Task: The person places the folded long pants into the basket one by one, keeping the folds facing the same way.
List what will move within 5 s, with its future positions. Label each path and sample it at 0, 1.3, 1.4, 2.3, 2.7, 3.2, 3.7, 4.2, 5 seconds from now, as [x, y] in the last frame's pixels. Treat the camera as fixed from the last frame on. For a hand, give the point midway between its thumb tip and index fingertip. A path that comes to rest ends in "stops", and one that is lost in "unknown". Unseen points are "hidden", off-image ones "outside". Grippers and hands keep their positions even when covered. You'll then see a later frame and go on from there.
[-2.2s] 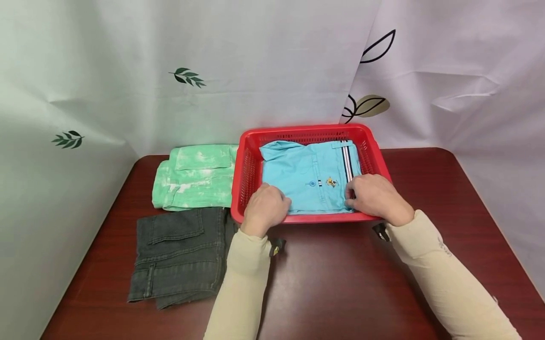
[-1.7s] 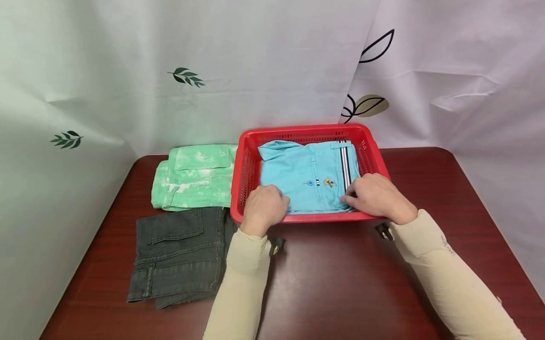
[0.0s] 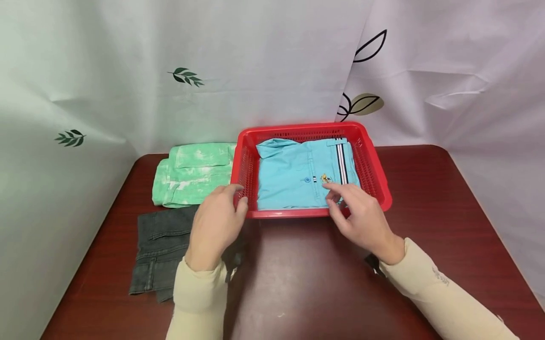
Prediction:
folded dark gray jeans: [177, 248] [177, 248] [177, 248] [177, 248] [177, 248] [199, 249] [201, 253] [207, 258] [208, 264]
left hand: [238, 194] [173, 216] [169, 217] [172, 218] [173, 220] [174, 221] [174, 225] [171, 232] [169, 244]
right hand: [322, 198] [265, 249] [261, 249] [232, 258] [229, 254] [217, 252] [224, 254] [235, 246] [239, 259]

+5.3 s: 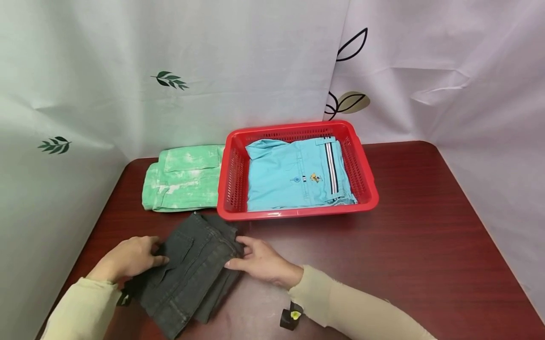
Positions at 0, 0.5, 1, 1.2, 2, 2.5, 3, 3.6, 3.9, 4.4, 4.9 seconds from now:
folded dark gray jeans: [185, 271] [188, 273] [190, 274] [188, 274] [185, 276] [188, 276] [190, 274] [185, 272] [181, 271] [180, 266] [182, 259]
left hand: [157, 253] [157, 258] [157, 265] [156, 265] [151, 262] [151, 266] [150, 273] [143, 275] [135, 275] [134, 269] [136, 261]
right hand: [226, 254] [228, 253] [224, 254] [223, 252] [215, 255] [214, 261] [211, 263] [207, 263] [205, 261] [210, 251] [212, 239]

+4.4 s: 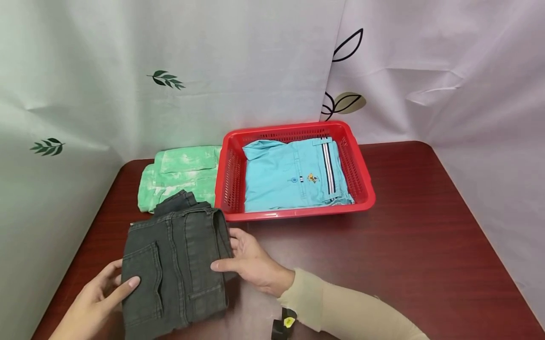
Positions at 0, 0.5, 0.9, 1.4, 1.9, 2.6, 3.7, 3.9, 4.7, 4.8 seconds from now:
folded dark gray jeans: [175, 267] [178, 260] [182, 248] [190, 236] [196, 222] [211, 204] [231, 181] [233, 179] [244, 172] [245, 172]
left hand: [128, 271] [131, 263] [136, 250] [143, 241] [149, 228] [160, 210] [182, 187] [185, 185] [197, 176] [198, 175]
right hand: [207, 251] [209, 239] [211, 228] [218, 218] [231, 205] [251, 190] [262, 174] [265, 170] [272, 166] [273, 165]

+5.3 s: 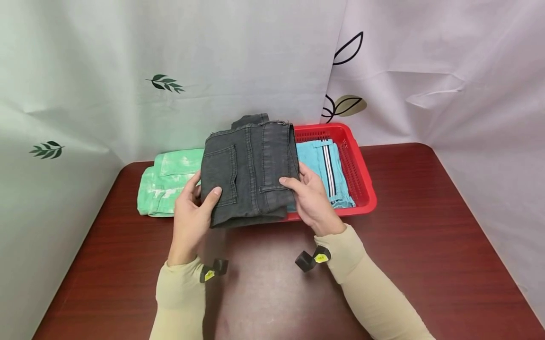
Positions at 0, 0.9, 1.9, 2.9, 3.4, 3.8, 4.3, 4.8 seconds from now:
folded dark gray jeans: [250, 174] [258, 168] [262, 168] [263, 170] [264, 172] stops
left hand: [205, 177] [215, 175] [222, 177] [224, 179] [228, 180] [229, 180] [233, 180] [236, 181]
right hand: [277, 166] [285, 161] [287, 161] [288, 164] [288, 165] [295, 163] [286, 167] [286, 169]

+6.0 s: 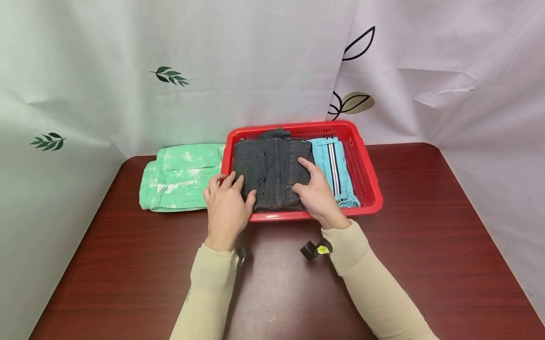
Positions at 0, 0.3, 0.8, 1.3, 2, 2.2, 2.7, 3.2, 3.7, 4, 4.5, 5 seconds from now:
left hand: [242, 183] [243, 184] [243, 184] [239, 182] [223, 178] [218, 177] [201, 179] [185, 180] [172, 185] [169, 190] [168, 196] [168, 200]
right hand: [293, 171] [295, 173] [293, 166] [293, 163] [294, 161] [293, 161] [284, 166] [273, 173] [258, 185] [249, 193] [230, 223] [217, 252]

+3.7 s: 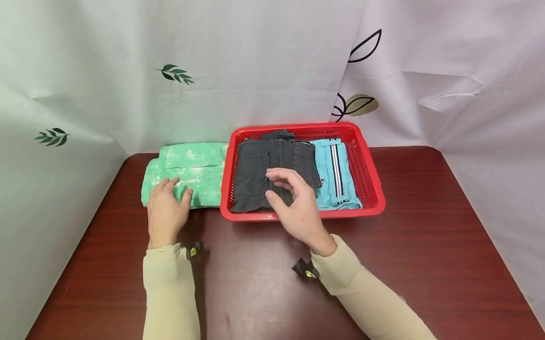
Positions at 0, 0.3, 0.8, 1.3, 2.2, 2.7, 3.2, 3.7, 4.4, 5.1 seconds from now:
folded green tie-dye pants: [186, 174] [186, 174] [186, 174] [185, 176] [185, 181] [181, 188] [178, 197] [176, 205] stops
left hand: [175, 184] [171, 188] [171, 194] [171, 198] [171, 207] [171, 216] [174, 225] [179, 230] [150, 195] [150, 185]
right hand: [263, 184] [253, 193] [234, 222] [220, 251] [218, 251] [217, 242] [215, 244] [215, 238] [211, 230] [209, 226]

